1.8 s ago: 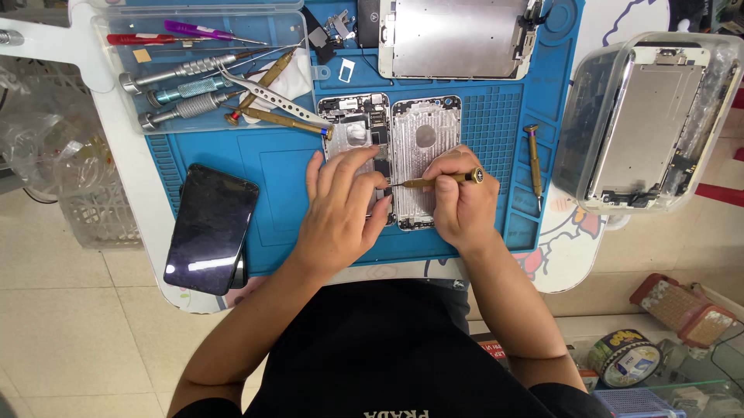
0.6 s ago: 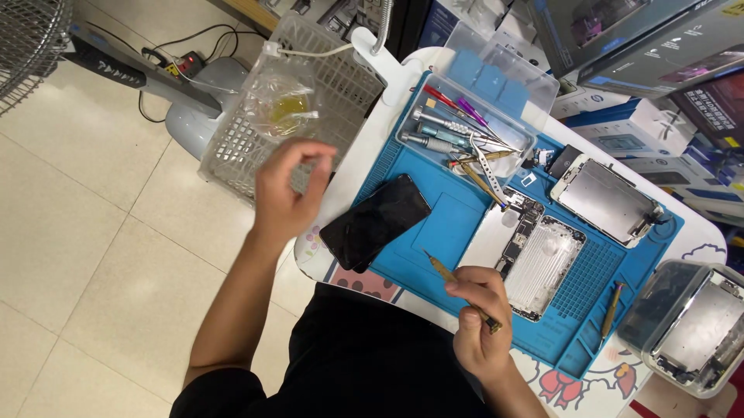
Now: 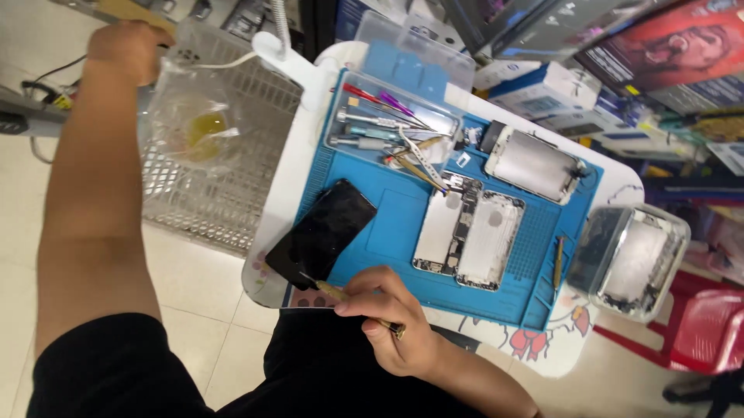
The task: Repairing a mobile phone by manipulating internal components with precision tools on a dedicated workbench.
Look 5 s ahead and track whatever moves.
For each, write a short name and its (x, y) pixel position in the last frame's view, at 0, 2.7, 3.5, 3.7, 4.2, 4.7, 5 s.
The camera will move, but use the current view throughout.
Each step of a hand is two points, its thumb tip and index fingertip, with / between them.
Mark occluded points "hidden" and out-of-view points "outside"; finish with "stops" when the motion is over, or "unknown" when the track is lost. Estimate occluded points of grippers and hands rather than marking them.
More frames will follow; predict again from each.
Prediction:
brass precision screwdriver: (358, 308) (576, 301) (536, 278) (539, 273) (527, 267) stops
right hand: (365, 329)/(344, 305) (590, 328)/(572, 292) (539, 274)/(530, 265) (541, 270)/(532, 264) (526, 261)/(517, 258) (531, 258)/(523, 258) (526, 257)/(517, 261)

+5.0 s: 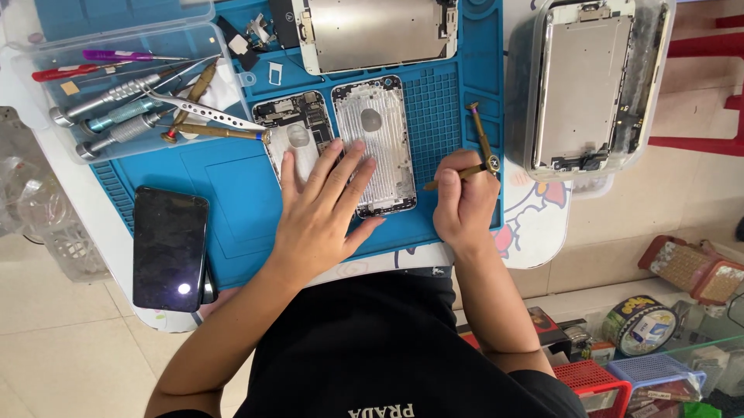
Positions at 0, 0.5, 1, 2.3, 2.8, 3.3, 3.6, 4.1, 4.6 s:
brass precision screwdriver: (462, 174) (464, 179) (390, 177) (354, 194) hidden hidden hidden hidden (342, 207)
left hand: (383, 224)/(370, 164) (372, 231)/(352, 160) (340, 237)/(318, 166) (337, 233)/(332, 180) stops
right hand: (449, 165)/(445, 171) (445, 178)/(448, 167) (368, 177)/(369, 175) (338, 198)/(349, 175) (345, 221)/(348, 212) (337, 223)/(356, 212) (350, 219)/(351, 209) (334, 215)/(342, 196) (338, 213)/(344, 191)

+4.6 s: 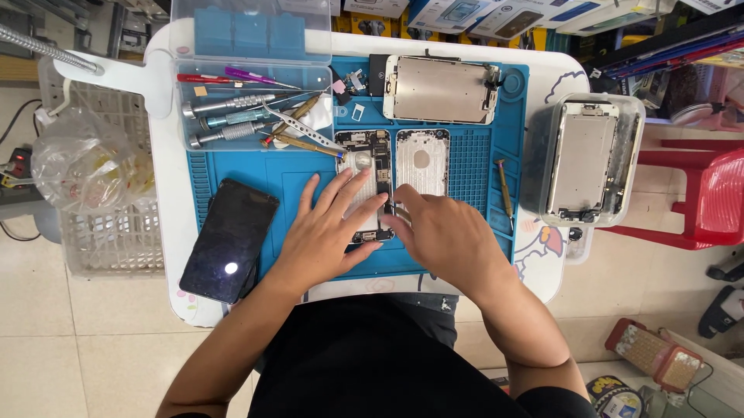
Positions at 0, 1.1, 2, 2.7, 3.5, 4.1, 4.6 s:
brass precision screwdriver: (401, 212) (418, 204) (423, 216) (433, 205) (420, 208) (420, 207) (414, 217)
right hand: (397, 217)/(404, 200) (404, 209)/(409, 204) (411, 216)/(414, 209) (423, 202)/(423, 203) (402, 209)/(409, 205) (401, 209)/(408, 205) (390, 220)/(404, 210)

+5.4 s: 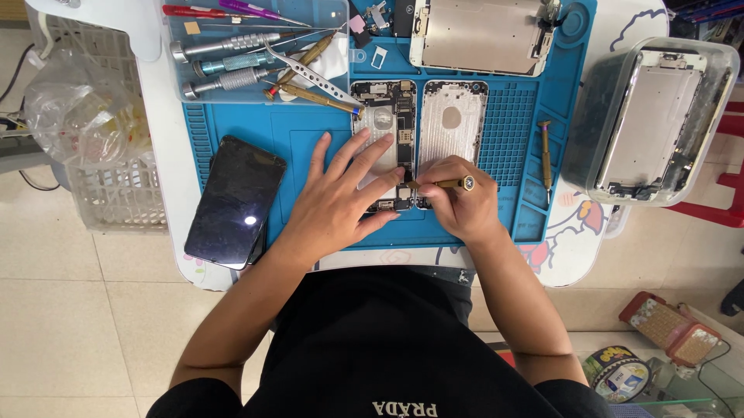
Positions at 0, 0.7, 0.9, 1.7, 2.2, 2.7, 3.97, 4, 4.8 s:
brass precision screwdriver: (442, 185) (436, 193) (421, 204) hidden hidden hidden hidden hidden (452, 196)
right hand: (415, 184)/(428, 179) (409, 192)/(421, 186) (402, 209)/(406, 194) (414, 197)/(420, 186) (407, 195)/(417, 168) (411, 201)/(384, 169) (408, 208)/(378, 186) (408, 209)/(375, 189) (439, 205)/(439, 168)

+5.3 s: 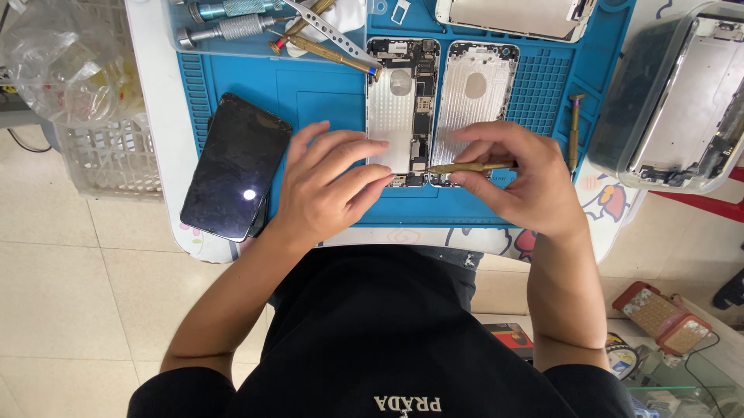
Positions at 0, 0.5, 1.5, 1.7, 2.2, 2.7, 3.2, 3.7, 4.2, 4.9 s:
brass precision screwdriver: (470, 167) (474, 166) (519, 157) (499, 144) (479, 144) (496, 143) (481, 157) (482, 157) (499, 152) (495, 158)
left hand: (389, 181)/(381, 177) (346, 167)/(339, 164) (411, 200)/(416, 162) (410, 195)/(413, 155) (409, 193)/(412, 152) (409, 193)/(412, 152) (409, 194)/(412, 154) (413, 192)/(414, 159) (426, 185)/(422, 157) (431, 182)/(437, 170)
right hand: (455, 176)/(461, 134) (458, 171)/(474, 135) (498, 160)/(507, 152) (492, 139)/(488, 138) (468, 138)/(469, 137) (489, 139)/(484, 138) (470, 151)/(468, 154) (474, 152)/(470, 152) (502, 146)/(493, 147) (497, 154)/(485, 148)

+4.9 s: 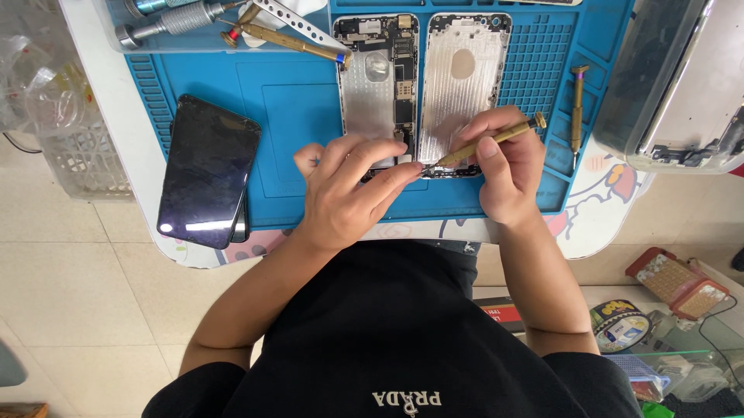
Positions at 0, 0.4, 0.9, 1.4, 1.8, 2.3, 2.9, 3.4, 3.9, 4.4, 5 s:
left hand: (414, 176)/(418, 164) (398, 161)/(407, 153) (383, 171)/(396, 156) (381, 184)/(402, 158) (371, 182)/(382, 168) (316, 183)/(303, 168) (331, 163)/(318, 159) (404, 168)/(399, 162) (393, 172)/(396, 160) (391, 175)/(402, 159) (388, 182)/(395, 163)
right hand: (486, 141)/(474, 133) (497, 133)/(484, 126) (496, 132)/(483, 125) (495, 129)/(482, 124) (492, 131)/(481, 127) (472, 142)/(469, 134) (482, 138)/(472, 131) (490, 130)/(477, 124) (491, 127)/(479, 121) (493, 127)/(479, 120) (479, 148)/(471, 145)

